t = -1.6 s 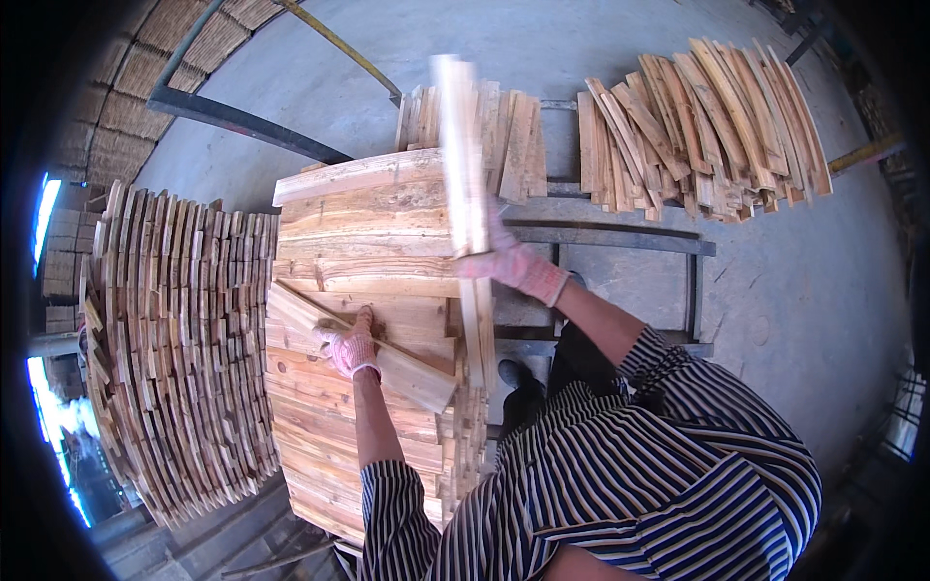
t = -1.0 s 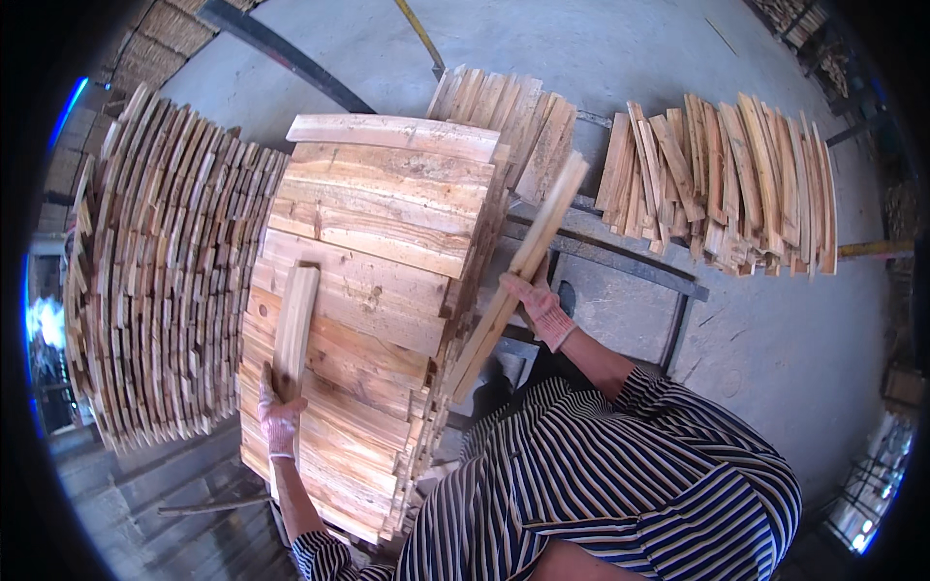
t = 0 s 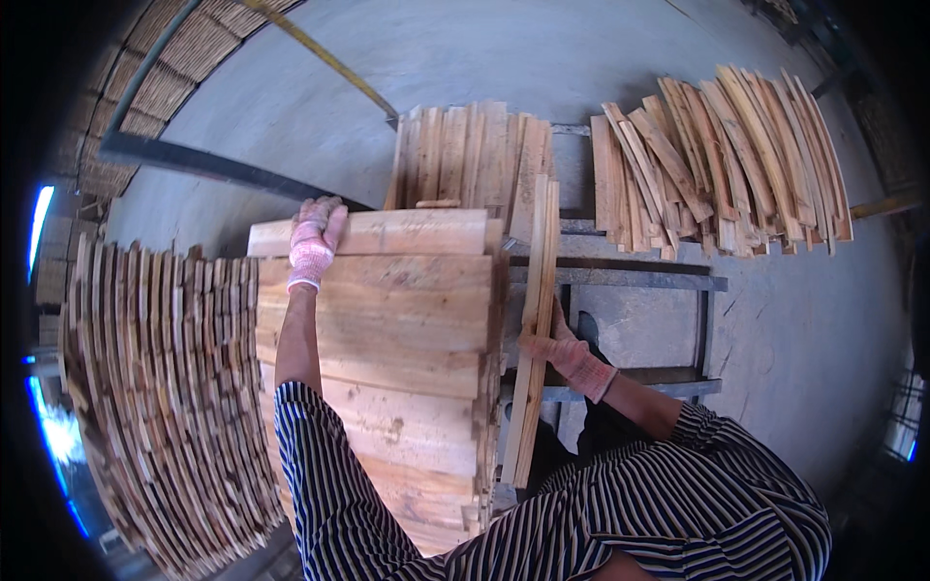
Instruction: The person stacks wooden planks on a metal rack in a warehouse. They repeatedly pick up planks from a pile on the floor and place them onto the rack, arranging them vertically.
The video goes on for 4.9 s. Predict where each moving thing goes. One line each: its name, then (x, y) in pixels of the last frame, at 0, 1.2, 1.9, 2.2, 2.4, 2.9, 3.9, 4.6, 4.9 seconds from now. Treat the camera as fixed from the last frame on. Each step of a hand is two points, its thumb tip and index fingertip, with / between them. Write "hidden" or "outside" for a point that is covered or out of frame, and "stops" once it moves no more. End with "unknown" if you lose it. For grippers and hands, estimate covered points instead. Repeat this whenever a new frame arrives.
pale wooden plank with a knot: hidden (374, 513) (374, 513) (374, 513) (374, 513) (374, 513) (374, 513) (417, 557) (432, 566)
pale wooden plank: (527, 331) (387, 402) (324, 506) (364, 536) (356, 544) (287, 521) (297, 499) (301, 519) (301, 519)
tan wooden plank: (542, 334) (368, 214) (595, 264) (516, 269) (433, 319) (336, 344) (293, 303) (288, 278) (288, 278)
left hand: (348, 211)/(342, 202) (408, 363)/(359, 356) (366, 507)/(310, 473) (389, 520)/(338, 505) (382, 528)/(338, 507) (317, 522)/(272, 501) (316, 508)/(291, 497) (433, 552)/(388, 548) (442, 566)/(396, 565)
right hand: (522, 343)/(546, 289) (362, 241)/(344, 202) (575, 252)/(559, 259) (488, 336)/(476, 294) (427, 426)/(382, 355) (333, 391)/(284, 388) (280, 357)/(264, 352) (447, 508)/(406, 511) (455, 512)/(420, 521)

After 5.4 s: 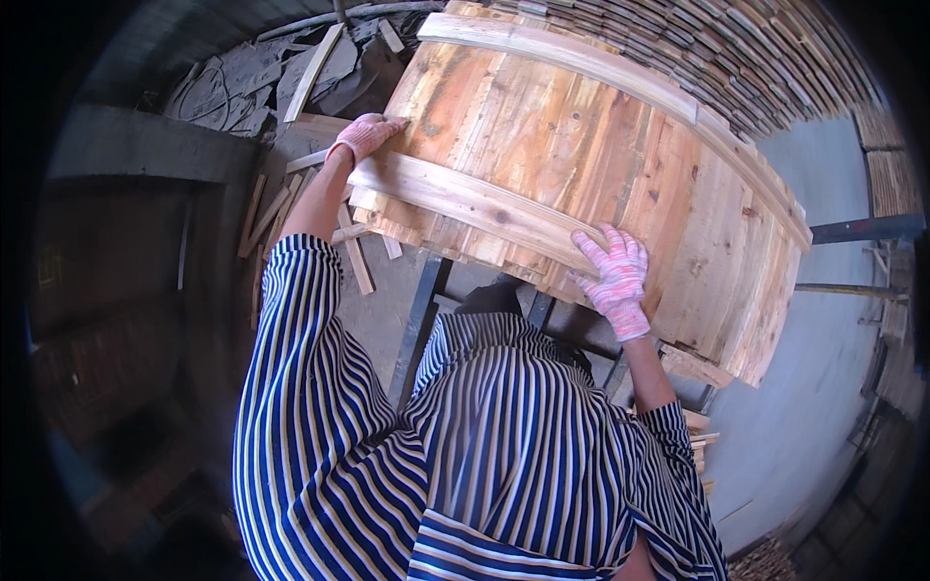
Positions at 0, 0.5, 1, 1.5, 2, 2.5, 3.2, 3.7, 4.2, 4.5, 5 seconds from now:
pale wooden plank with a knot: (480, 208) (484, 205) (486, 220) (518, 230) (538, 231) stops
pale wooden plank: (570, 52) (570, 52) (573, 65) (605, 79) (553, 102) stops
wide tan wooden plank: hidden hidden hidden hidden hidden (704, 378) (704, 378) (667, 406) (701, 432) (717, 302) (695, 305)
yellowish-brown wooden plank: hidden hidden hidden hidden hidden (738, 421) (697, 346) (660, 401) (729, 399) (654, 290) (498, 225)
left hand: (407, 124)/(389, 130) (404, 128)/(382, 125) (505, 18)/(498, 16) (488, 15)/(474, 10) (723, 158)/(740, 140) (669, 421)/(677, 409) (671, 339)/(666, 335) (652, 421)/(657, 408) (727, 448)/(734, 411) (726, 326)/(697, 301) (495, 254)/(504, 190)
right hand: (574, 278)/(577, 235) (572, 279)/(575, 236) (568, 293)/(571, 250) (560, 277)/(558, 243) (606, 328)/(638, 311) (646, 467)/(649, 477) (642, 404)/(643, 405) (670, 399)/(657, 387) (708, 446)/(717, 421) (735, 394)/(765, 351) (718, 350)/(722, 308)

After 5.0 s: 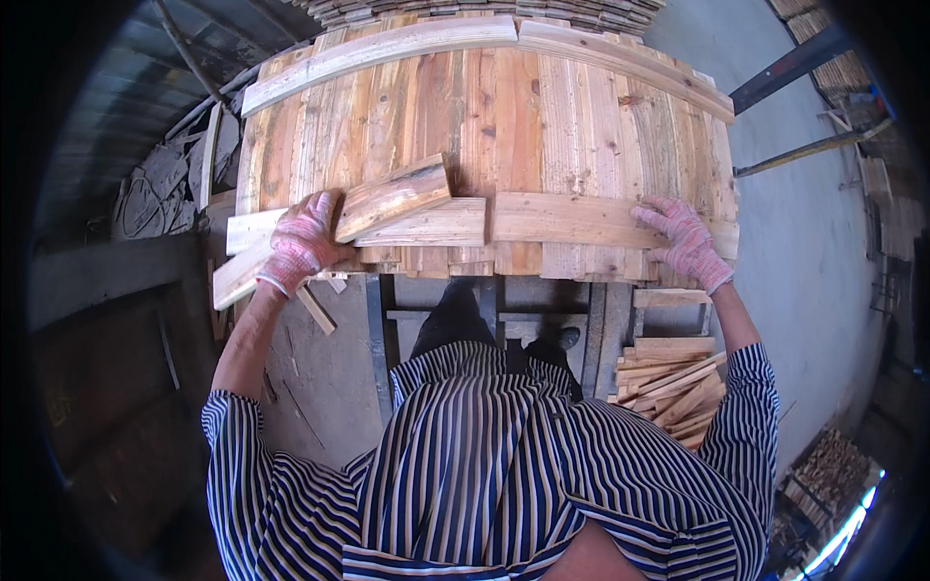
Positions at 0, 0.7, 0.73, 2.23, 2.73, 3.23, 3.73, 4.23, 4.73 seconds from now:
wide tan wooden plank: (613, 222) (621, 187) (618, 183) (660, 178) stops
yellowish-brown wooden plank: (331, 228) (338, 219) (333, 223) (628, 249) (635, 235) (591, 377) (533, 436) (553, 435) (604, 450)
left hand: (350, 254)/(337, 194) (369, 237)/(348, 173) (366, 236)/(345, 171) (360, 394)/(364, 393) (363, 382)/(373, 376) (353, 416)/(350, 409) (498, 423)/(498, 435) (583, 427)/(573, 436) (639, 442)/(617, 456)
right hand: (655, 261)/(636, 211) (661, 233)/(639, 181) (660, 230)/(638, 179) (640, 261)/(622, 249) (635, 268)/(634, 244) (585, 397)/(576, 386) (544, 453)/(539, 437) (653, 497)/(658, 506) (642, 531)/(658, 539)

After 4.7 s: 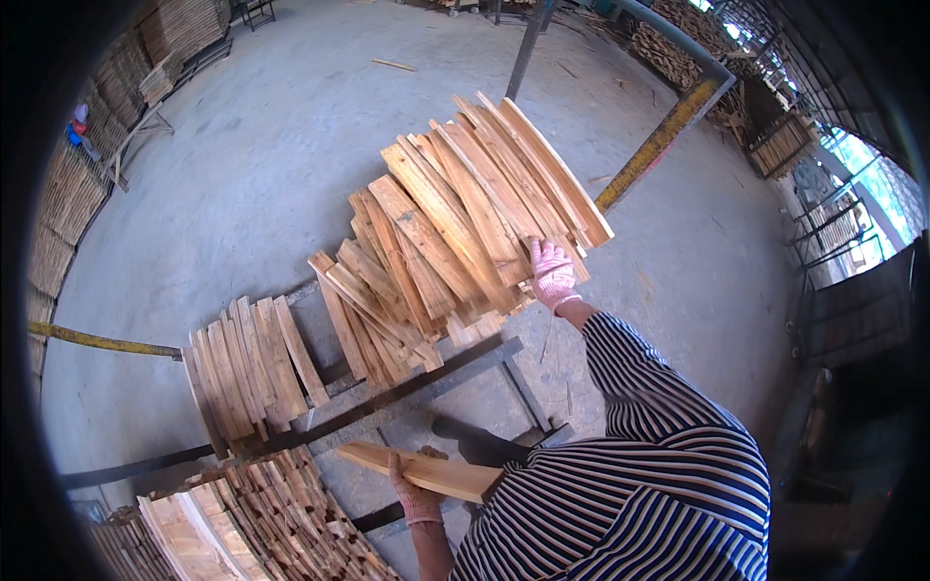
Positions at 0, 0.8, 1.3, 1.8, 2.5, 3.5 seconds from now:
yellowish-brown wooden plank: (424, 472) (406, 452) (395, 375) (377, 419) (380, 444) outside
reddish-brown wooden planks: (482, 200) (479, 200) (405, 348) (396, 398) (382, 433) (396, 548)
yellowish wooden planks: (448, 225) (448, 225) (448, 225) (437, 238) (382, 413) (379, 549)
left hand: (389, 455)/(423, 452) (396, 439)/(411, 436) (385, 356)/(410, 343) (373, 410)/(381, 396) (384, 447)/(392, 413) outside
right hand: (537, 273)/(538, 237) (504, 268)/(508, 231) (472, 432)/(475, 370) (492, 310)/(484, 287) (531, 481)/(505, 430) (425, 504)/(381, 503)

